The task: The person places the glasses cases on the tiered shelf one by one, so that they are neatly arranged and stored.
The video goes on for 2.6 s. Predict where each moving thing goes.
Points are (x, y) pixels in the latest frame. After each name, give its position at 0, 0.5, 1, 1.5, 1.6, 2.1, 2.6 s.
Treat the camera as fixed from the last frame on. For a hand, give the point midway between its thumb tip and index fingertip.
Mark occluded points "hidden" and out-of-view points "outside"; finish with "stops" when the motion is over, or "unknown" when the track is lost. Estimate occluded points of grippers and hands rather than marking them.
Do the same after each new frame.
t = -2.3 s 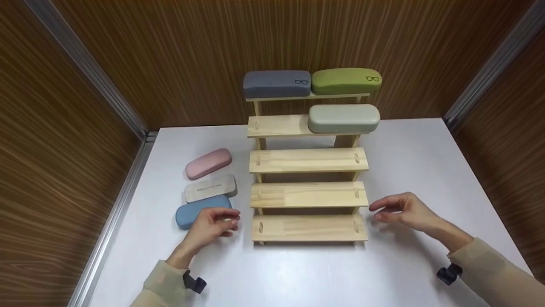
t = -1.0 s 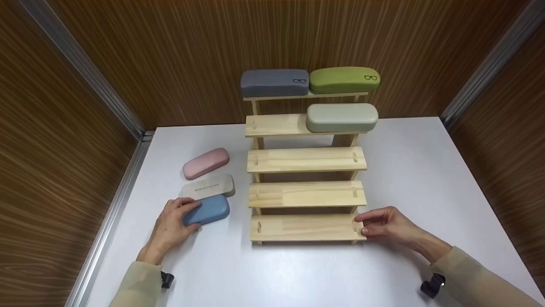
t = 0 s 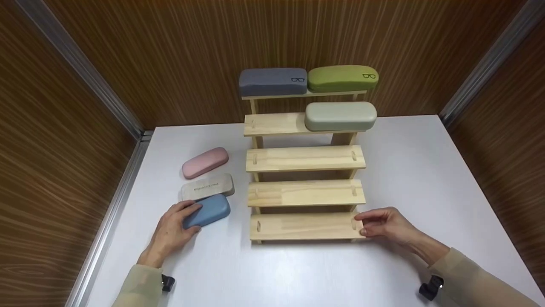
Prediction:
light blue glasses case: (203, 211) (202, 209) (201, 200) (205, 189) (206, 187) (211, 171) (220, 156)
left hand: (205, 214) (203, 210) (202, 201) (205, 190) (206, 188) (211, 174) (218, 160)

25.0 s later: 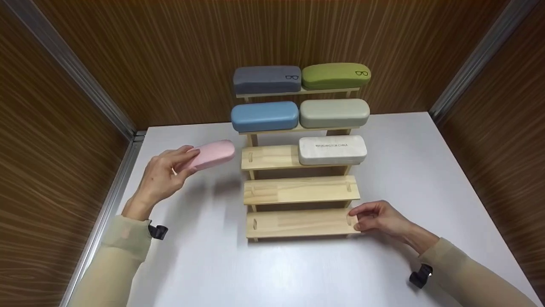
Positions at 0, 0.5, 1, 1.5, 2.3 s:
pink glasses case: (206, 156) (218, 155) (236, 153) (253, 151) (266, 153)
left hand: (202, 158) (214, 158) (232, 154) (250, 152) (262, 153)

